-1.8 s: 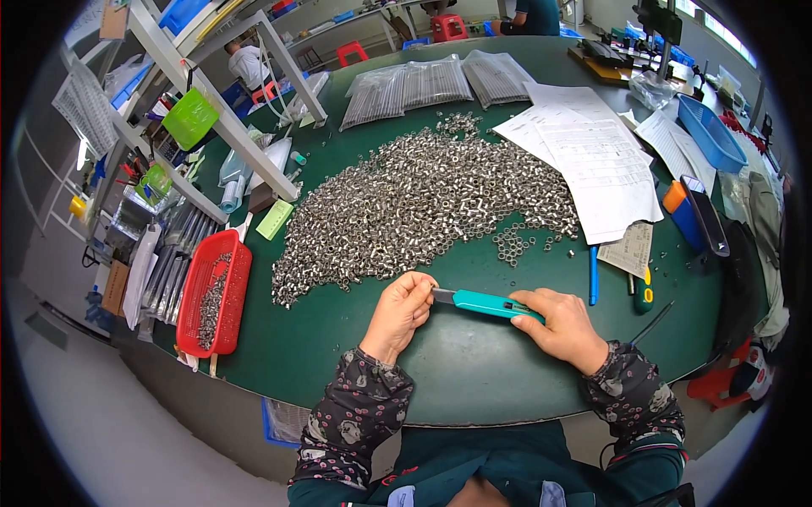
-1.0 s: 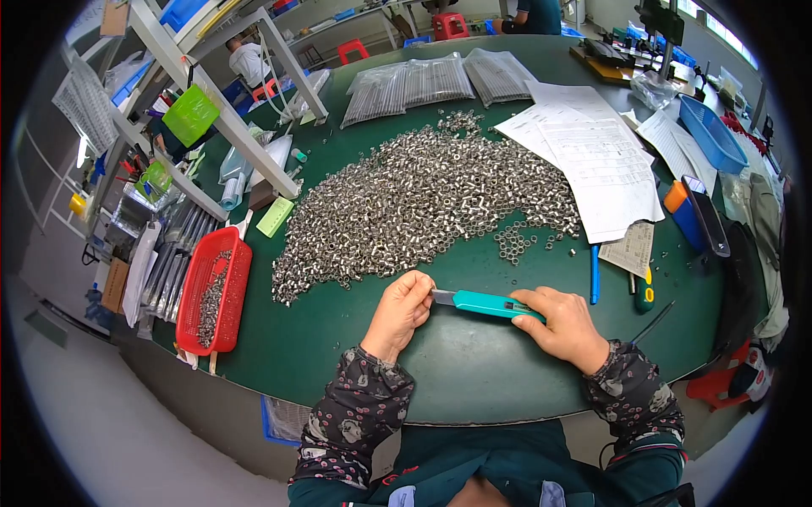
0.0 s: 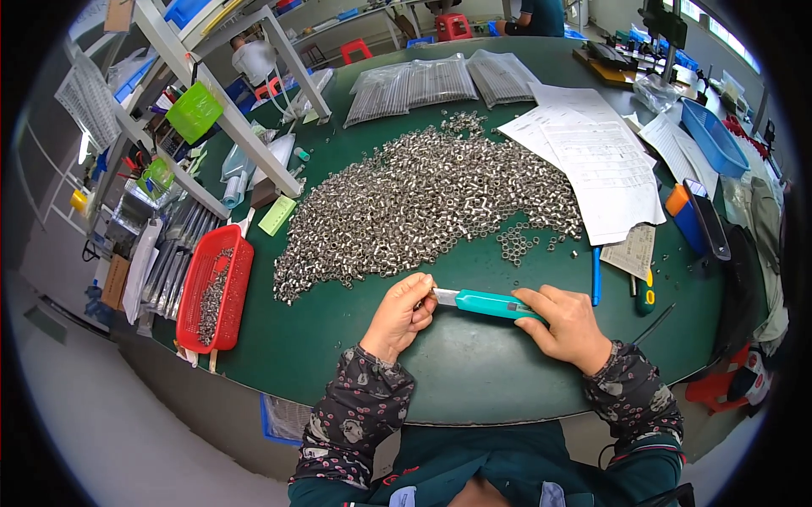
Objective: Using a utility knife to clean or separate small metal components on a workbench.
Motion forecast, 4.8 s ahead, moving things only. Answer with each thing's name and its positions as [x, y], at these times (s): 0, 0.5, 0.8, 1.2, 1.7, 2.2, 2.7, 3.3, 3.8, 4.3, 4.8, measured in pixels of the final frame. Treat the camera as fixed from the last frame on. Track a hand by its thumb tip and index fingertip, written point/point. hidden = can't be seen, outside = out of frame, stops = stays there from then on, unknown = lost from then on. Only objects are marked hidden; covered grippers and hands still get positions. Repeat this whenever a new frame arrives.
teal utility knife: [494, 304] [494, 305] [495, 308] [493, 308] [507, 278] [509, 276] [501, 291] [498, 300] [498, 301] [496, 302] [503, 287]
left hand: [427, 276]/[431, 291] [424, 276]/[430, 283] [429, 277]/[433, 291] [426, 273]/[432, 298] [415, 265]/[419, 301] [409, 265]/[424, 286] [416, 272]/[429, 269] [424, 276]/[430, 270] [434, 282]/[437, 277] [428, 279]/[431, 274] [424, 276]/[429, 270]
right hand: [522, 322]/[521, 297] [520, 322]/[517, 301] [520, 323]/[517, 303] [520, 324]/[519, 303] [535, 303]/[540, 276] [537, 301]/[539, 274] [525, 314]/[528, 289] [520, 321]/[520, 298] [522, 319]/[522, 299] [519, 322]/[518, 301] [528, 310]/[532, 285]

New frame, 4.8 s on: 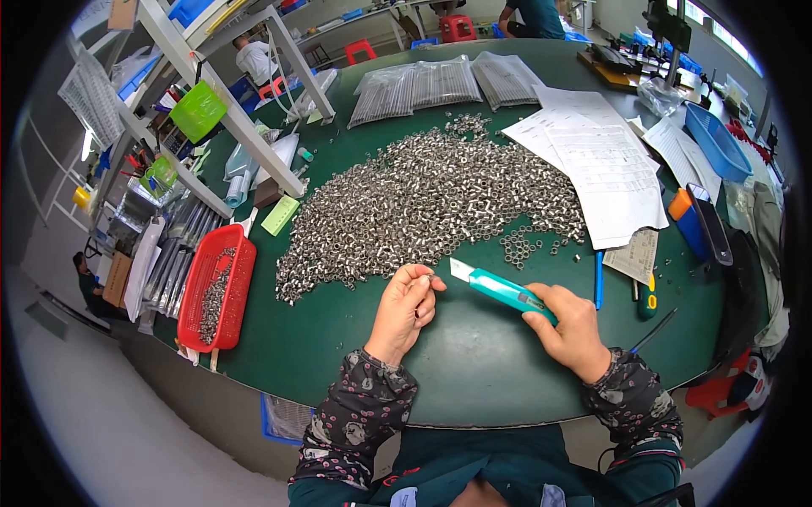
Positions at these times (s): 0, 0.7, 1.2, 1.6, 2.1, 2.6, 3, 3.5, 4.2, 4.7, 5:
teal utility knife: [505, 290] [499, 301] [497, 304] [498, 306] [500, 298] [497, 306] [506, 286] [512, 279] [520, 269] [547, 242] [543, 240]
handful of small metal rings: [429, 279] [435, 279] [436, 281] [438, 282] [433, 281] [435, 289] [425, 279] hidden hidden [464, 294] [454, 294]
right hand: [530, 313]/[534, 288] [522, 322]/[524, 298] [520, 325]/[521, 303] [522, 326]/[520, 308] [525, 319]/[526, 295] [522, 323]/[520, 304] [530, 311]/[534, 288] unknown

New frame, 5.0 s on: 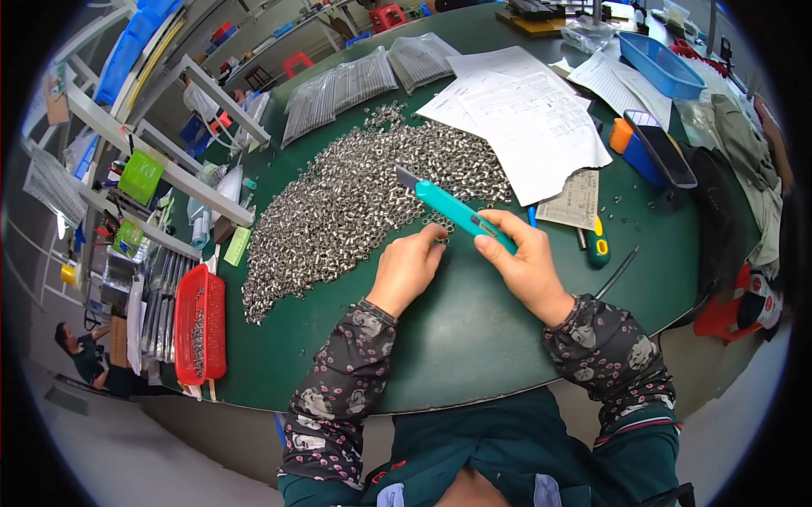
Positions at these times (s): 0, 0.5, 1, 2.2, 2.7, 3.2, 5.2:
teal utility knife: [457, 212] [441, 219] [437, 259] hidden hidden hidden [431, 283]
handful of small metal rings: [385, 283] [373, 286] [362, 288] [364, 285] [366, 283] [367, 279] [368, 275]
left hand: [439, 247]/[439, 237] [437, 245]/[431, 240] [359, 270]/[364, 268] [356, 272]/[368, 271] [357, 273]/[368, 272] [357, 272]/[370, 271] [364, 276]/[367, 266]
right hand: [479, 239]/[481, 220] [463, 247]/[466, 221] [462, 279]/[462, 256] unknown

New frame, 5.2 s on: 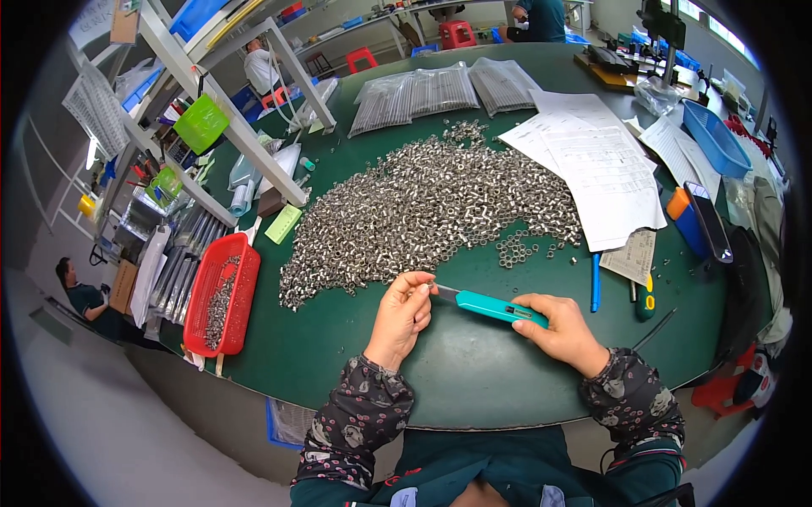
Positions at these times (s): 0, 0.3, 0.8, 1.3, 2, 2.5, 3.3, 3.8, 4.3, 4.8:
teal utility knife: [494, 307] [494, 308] [495, 308] [494, 308] [505, 292] [496, 304] [496, 302] [498, 302] [495, 309] [507, 285]
right hand: [517, 326]/[516, 306] [517, 327]/[516, 307] [518, 326]/[517, 307] [517, 327]/[516, 308] [526, 313]/[528, 291] [519, 325]/[520, 304] [518, 327]/[517, 306] [520, 321]/[521, 300] [519, 327]/[517, 308] [528, 310]/[533, 288]

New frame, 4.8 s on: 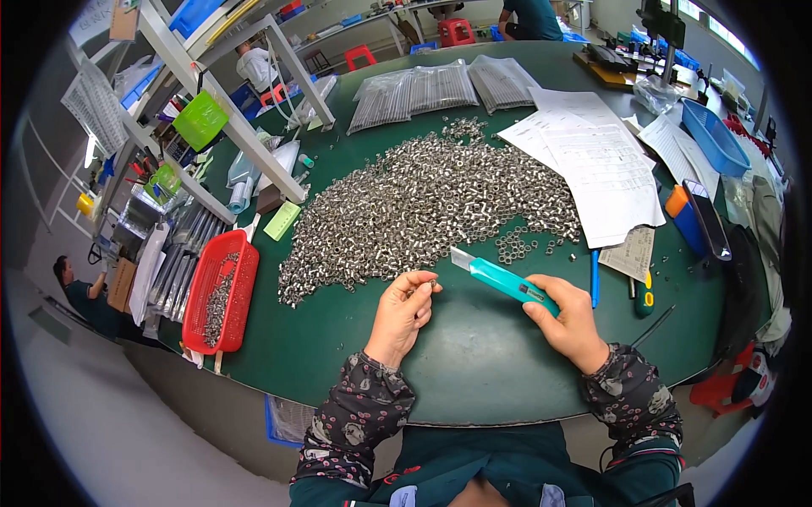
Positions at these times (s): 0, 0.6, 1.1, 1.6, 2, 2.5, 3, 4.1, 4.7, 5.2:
teal utility knife: [506, 280] [519, 275] [520, 276] [544, 230] [537, 240] [515, 267] [498, 294] [496, 300] stops
handful of small metal rings: [430, 285] [361, 289] hidden hidden hidden hidden hidden hidden hidden hidden
small metal ring: hidden hidden hidden hidden hidden [456, 269] [432, 271] [437, 280] [436, 284] [434, 289]
left hand: [427, 285]/[431, 277] [349, 260]/[356, 265] [188, 261]/[200, 264] [452, 274]/[453, 258] [493, 266]/[488, 255] [453, 271]/[452, 264] [427, 271]/[431, 264] [432, 275]/[439, 276] [431, 272]/[436, 281] [431, 273]/[433, 287]
right hand: [528, 305]/[532, 283] [542, 302]/[542, 283] [540, 300]/[542, 282] [559, 268]/[558, 253] [551, 273]/[549, 257] [533, 291]/[535, 273] [519, 314]/[519, 296] stops

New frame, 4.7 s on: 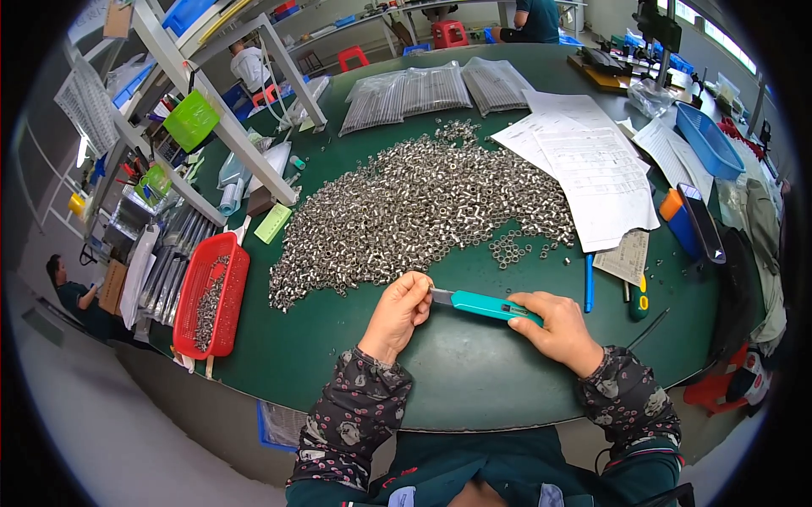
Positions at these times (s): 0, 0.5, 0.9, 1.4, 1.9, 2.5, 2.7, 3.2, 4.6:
small metal ring: [429, 289] [427, 294] [427, 297] [429, 293] [430, 289] [429, 294] [428, 295] [427, 298] [432, 305]
left hand: [424, 278]/[429, 286] [424, 278]/[426, 292] [424, 280]/[423, 295] [423, 279]/[425, 287] [422, 279]/[429, 282] [424, 281]/[428, 290] [424, 281]/[427, 290] [423, 278]/[423, 296] [434, 290]/[426, 308]
right hand: [514, 322]/[512, 304] [513, 324]/[513, 304] [514, 324]/[514, 304] [513, 326]/[512, 305] [513, 325]/[511, 306] [513, 324]/[513, 305] [514, 326]/[514, 305] [514, 326]/[515, 305] [532, 316]/[525, 289]

